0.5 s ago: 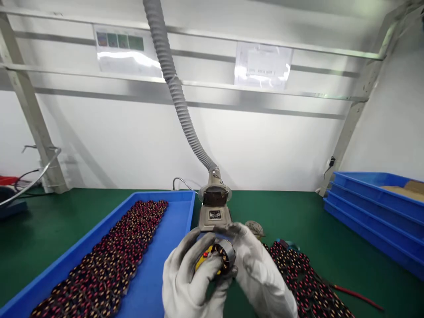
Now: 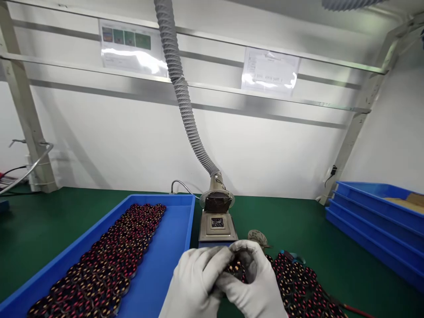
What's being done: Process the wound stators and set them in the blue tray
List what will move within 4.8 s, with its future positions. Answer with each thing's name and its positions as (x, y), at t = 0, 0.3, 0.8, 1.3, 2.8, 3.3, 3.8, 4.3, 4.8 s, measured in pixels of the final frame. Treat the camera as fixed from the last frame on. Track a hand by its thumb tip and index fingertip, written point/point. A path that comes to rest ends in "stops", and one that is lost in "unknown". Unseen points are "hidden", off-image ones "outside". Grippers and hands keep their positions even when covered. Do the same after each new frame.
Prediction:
wound stator with copper coils: (237, 268) (229, 277) (223, 279) (219, 264) (220, 264) (223, 264) (223, 269) (220, 269) (227, 267)
left hand: (208, 275)/(232, 251) (231, 280)/(231, 262) (220, 275)/(219, 259) (202, 261)/(209, 253) (220, 282)/(219, 252) (185, 246)/(189, 246) (200, 260)/(203, 259) (202, 260)/(205, 257) (222, 280)/(221, 251)
right hand: (216, 277)/(231, 250) (235, 272)/(233, 265) (249, 258)/(239, 238) (212, 268)/(216, 247) (225, 259)/(219, 248) (223, 271)/(215, 249) (216, 261)/(212, 248) (218, 260)/(211, 246) (229, 258)/(222, 256)

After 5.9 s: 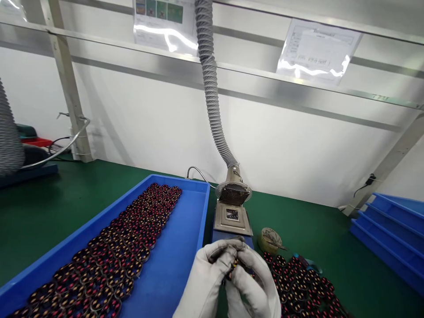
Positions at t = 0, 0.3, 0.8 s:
left hand: (238, 249)/(239, 242) (228, 242)/(222, 228) (230, 249)/(225, 234)
right hand: (234, 271)/(230, 270) (236, 269)/(249, 267) (231, 272)/(244, 271)

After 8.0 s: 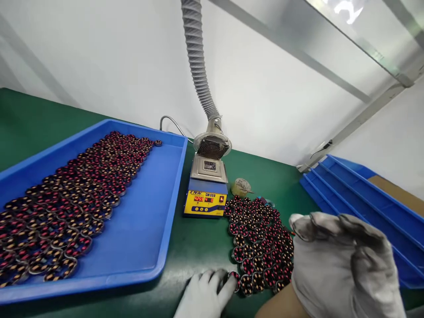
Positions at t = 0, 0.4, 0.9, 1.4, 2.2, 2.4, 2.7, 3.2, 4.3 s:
wound stator with red coils: (233, 281) (239, 216) (256, 194) (247, 203) (236, 190) (243, 188) (237, 189) (233, 189) (236, 198)
left hand: (220, 300)/(231, 279) (233, 221)/(240, 217) (226, 199)/(256, 183) (239, 205)/(255, 192) (215, 176)/(223, 177) (225, 200)/(234, 175) (236, 188)/(240, 186) (221, 179)/(226, 180) (233, 183)/(227, 190)
right hand: (360, 246)/(359, 221) (298, 197)/(292, 183) (234, 197)/(247, 178) (256, 194)/(254, 198) (248, 189)/(234, 177) (262, 187)/(244, 174) (241, 188)/(235, 178) (245, 189)/(235, 178) (250, 195)/(234, 181)

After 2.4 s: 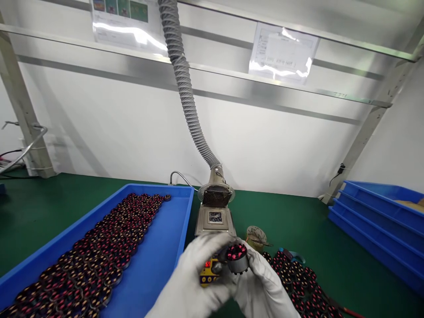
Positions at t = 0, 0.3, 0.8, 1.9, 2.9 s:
wound stator with red coils: (237, 258) (232, 258) (228, 260) (230, 273) (228, 269)
left hand: (226, 272)/(229, 239) (231, 256)/(233, 256) (216, 247)/(219, 249) (224, 253)/(220, 263) (211, 242)/(211, 239)
right hand: (256, 256)/(238, 238) (235, 257)/(232, 241) (239, 260)/(231, 241) (245, 266)/(230, 247) (228, 274)/(233, 273)

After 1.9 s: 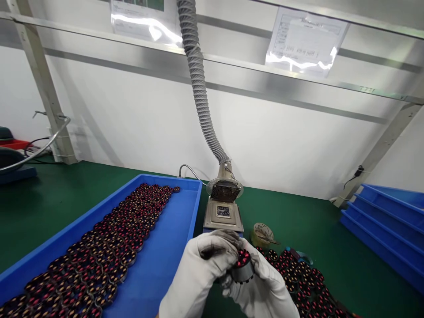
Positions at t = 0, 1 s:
left hand: (237, 246)/(232, 255) (224, 234)/(223, 231)
right hand: (257, 260)/(241, 240) (238, 266)/(245, 265)

